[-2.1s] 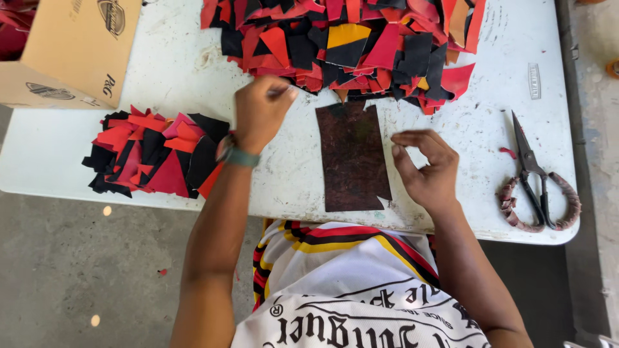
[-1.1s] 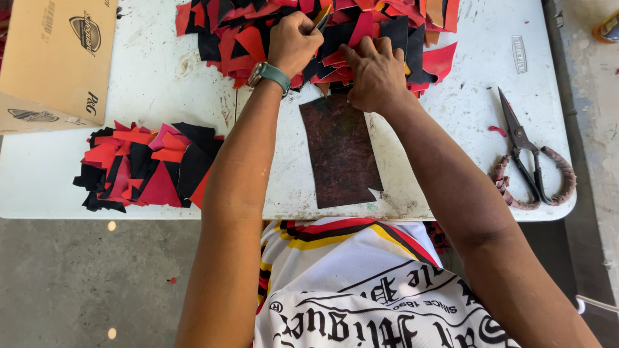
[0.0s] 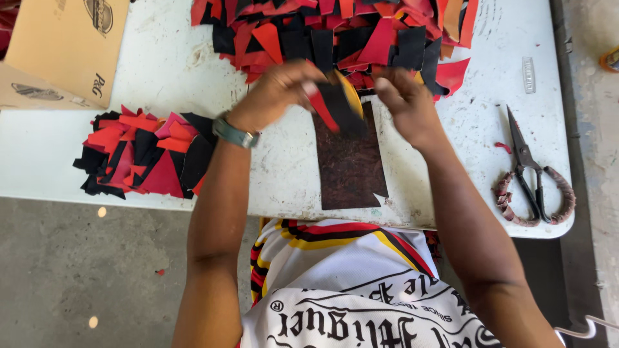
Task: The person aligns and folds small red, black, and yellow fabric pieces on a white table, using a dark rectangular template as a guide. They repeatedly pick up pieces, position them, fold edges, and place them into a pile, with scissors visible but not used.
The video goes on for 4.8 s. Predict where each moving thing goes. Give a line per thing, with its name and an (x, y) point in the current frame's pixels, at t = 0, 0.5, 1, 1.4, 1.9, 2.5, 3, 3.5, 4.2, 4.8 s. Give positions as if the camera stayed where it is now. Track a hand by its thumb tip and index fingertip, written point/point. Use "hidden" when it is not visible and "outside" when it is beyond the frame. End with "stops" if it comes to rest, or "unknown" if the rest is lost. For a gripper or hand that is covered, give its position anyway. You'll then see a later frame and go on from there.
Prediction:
yellow and black fabric piece: (349, 94) (374, 139) (377, 133) (380, 125) (381, 106) (406, 104) (382, 100) (374, 109) (373, 110) (378, 120)
black fabric piece with red corner: (331, 109) (351, 149) (350, 167) (348, 156) (349, 139) (352, 140) (350, 145) (354, 155) (355, 154) (339, 151)
left hand: (317, 86)/(327, 83) (350, 153)/(348, 132) (341, 171)/(336, 164) (348, 169)/(352, 149) (348, 154)/(352, 131) (361, 153)/(357, 133) (308, 126)/(347, 125) (310, 126)/(351, 131) (310, 125)/(352, 127) (347, 131)/(351, 118)
right hand: (373, 96)/(374, 76) (375, 135)/(357, 118) (390, 136)/(375, 109) (378, 141)/(378, 103) (383, 123)/(386, 96) (397, 108)/(408, 91) (393, 115)/(396, 94) (387, 115)/(388, 94) (387, 118)/(388, 94) (387, 135)/(392, 113)

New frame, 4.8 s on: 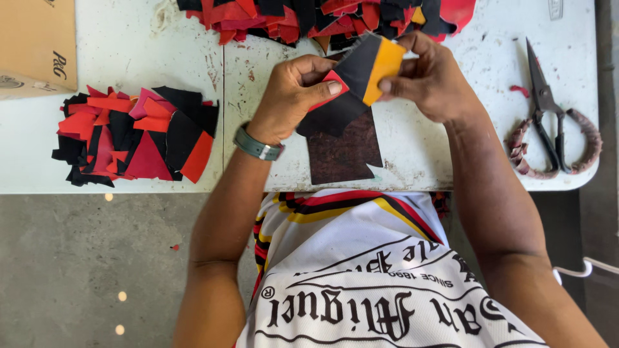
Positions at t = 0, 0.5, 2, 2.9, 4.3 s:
yellow and black fabric piece: (372, 68) (385, 106) (368, 109) (389, 138) (371, 86)
black fabric piece with red corner: (331, 108) (332, 127) (329, 101) (320, 61) (309, 59)
left hand: (338, 84)/(342, 69) (354, 104)/(362, 86) (328, 91)/(326, 57) (339, 91)/(338, 66) (346, 69)/(331, 50)
right hand: (385, 84)/(389, 57) (380, 97)/(386, 91) (362, 90)/(369, 88) (372, 134)/(362, 113) (356, 60)/(369, 58)

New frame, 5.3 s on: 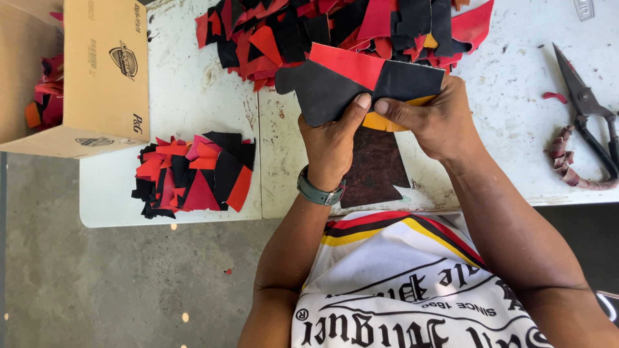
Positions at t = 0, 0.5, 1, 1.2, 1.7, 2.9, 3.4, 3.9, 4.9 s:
yellow and black fabric piece: (406, 91) (411, 87) (415, 93) (415, 88) (411, 85) (410, 90) (410, 88) (425, 88) (408, 108)
black fabric piece with red corner: (331, 82) (336, 84) (346, 90) (340, 90) (337, 93) (338, 95) (342, 101) (339, 95) (352, 101)
left hand: (363, 100)/(357, 90) (367, 98)/(356, 82) (369, 116)/(369, 108) (369, 114)/(367, 111) (369, 112)/(367, 115) (366, 129)/(363, 118) (372, 117)/(366, 123) (375, 110)/(368, 122) (375, 109)/(371, 113)
right hand: (377, 106)/(381, 89) (393, 102)/(390, 80) (403, 118)/(395, 104) (395, 116)/(393, 103) (385, 115)/(389, 107) (391, 125)/(389, 112) (384, 119)/(386, 112) (384, 103)/(386, 109) (393, 105)/(400, 92)

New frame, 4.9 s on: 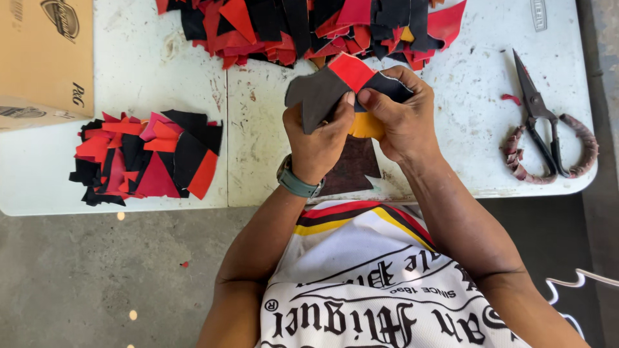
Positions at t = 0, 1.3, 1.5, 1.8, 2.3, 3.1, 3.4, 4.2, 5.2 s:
yellow and black fabric piece: (379, 101) (361, 110) (354, 119) (357, 118) (356, 122) (356, 123) (355, 123) (356, 102) (367, 98)
black fabric piece with red corner: (325, 89) (331, 115) (333, 118) (335, 118) (335, 121) (333, 120) (331, 123) (333, 117) (330, 116)
dark brown rectangular template: (353, 150) (353, 150) (353, 150) (353, 150) (353, 150) (353, 150) (353, 150) (353, 150) (333, 142)
left hand: (348, 99)/(344, 102) (335, 118)/(324, 82) (336, 133)/(333, 116) (337, 131)/(334, 115) (337, 132)/(333, 115) (335, 133)/(331, 116) (334, 134)/(333, 104) (336, 132)/(332, 96) (336, 130)/(332, 97)
right hand: (365, 96)/(373, 84) (367, 92)/(364, 81) (345, 96)/(345, 93) (346, 98)/(346, 97) (343, 103)/(344, 102) (348, 109)/(348, 110) (350, 115)/(351, 119) (358, 137)/(351, 131) (350, 157)/(346, 124)

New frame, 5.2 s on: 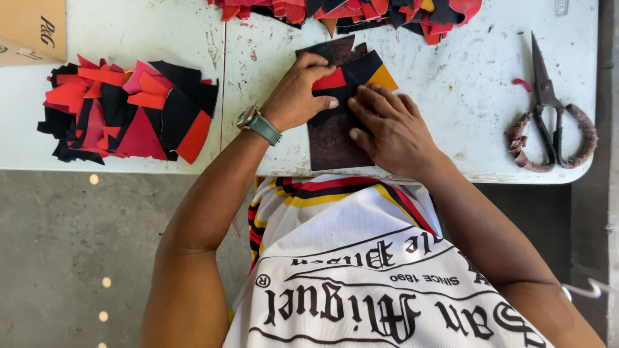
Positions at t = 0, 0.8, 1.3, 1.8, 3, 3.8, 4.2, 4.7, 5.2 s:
yellow and black fabric piece: (371, 73) (330, 33) (371, 82) (354, 84) (193, 55) (172, 85) (147, 79) (144, 85) (144, 85)
black fabric piece with red corner: (331, 89) (321, 97) (321, 95) (303, 99) (178, 114) (168, 118) (128, 115) (137, 130) (137, 130)
dark brown rectangular template: (337, 114) (352, 115) (349, 113) (321, 109) (321, 109) (321, 109) (314, 98) (326, 96) (318, 99)
left hand: (335, 105)/(334, 68) (308, 82)/(292, 72) (335, 77)/(335, 64) (318, 82)/(316, 69) (165, 80)/(153, 79) (189, 117)/(145, 82) (177, 106)/(164, 84) (215, 56)/(198, 36) outside
right hand: (350, 132)/(349, 98) (369, 126)/(376, 105) (384, 141)/(391, 138) (370, 157)/(367, 151) (376, 152)/(372, 149) (373, 147)/(370, 142) (353, 154)/(349, 133) (348, 158)/(347, 136) (368, 122)/(366, 109)

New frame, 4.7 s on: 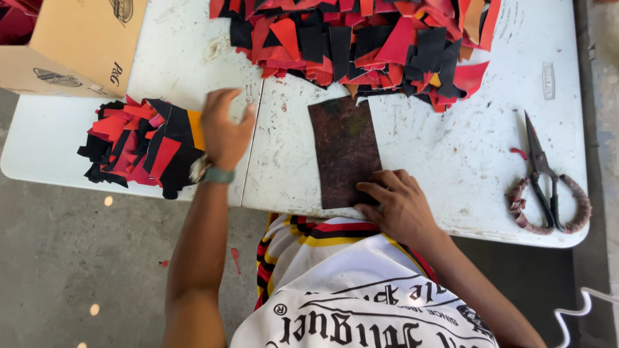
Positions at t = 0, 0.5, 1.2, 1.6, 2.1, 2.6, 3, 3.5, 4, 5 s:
red-bordered black patchwork piece: hidden hidden hidden (238, 21) (348, 87) (353, 118) (359, 151) (353, 164) stops
red wedge-shaped fabric piece: (285, 37) (285, 37) (283, 30) (259, 15) (315, 73) (373, 135) (365, 129) (366, 136) (365, 133) (373, 126)
left hand: (250, 107)/(239, 92) (299, 49)/(284, 29) (293, 38)/(291, 36) (208, 15)/(214, 12) (341, 121)/(345, 102) (341, 116)/(348, 104) (351, 139)/(353, 136) (345, 158)/(346, 153) (357, 149)/(359, 142) (351, 152)/(355, 148)
right hand: (358, 207)/(359, 186) (380, 176)/(378, 164) (298, 97)/(303, 53) (303, 93)/(294, 48) (358, 93)/(351, 67) (371, 157)/(362, 136) (388, 132)/(373, 116) (399, 116)/(386, 112) (385, 145)/(376, 124) (387, 130)/(390, 122)

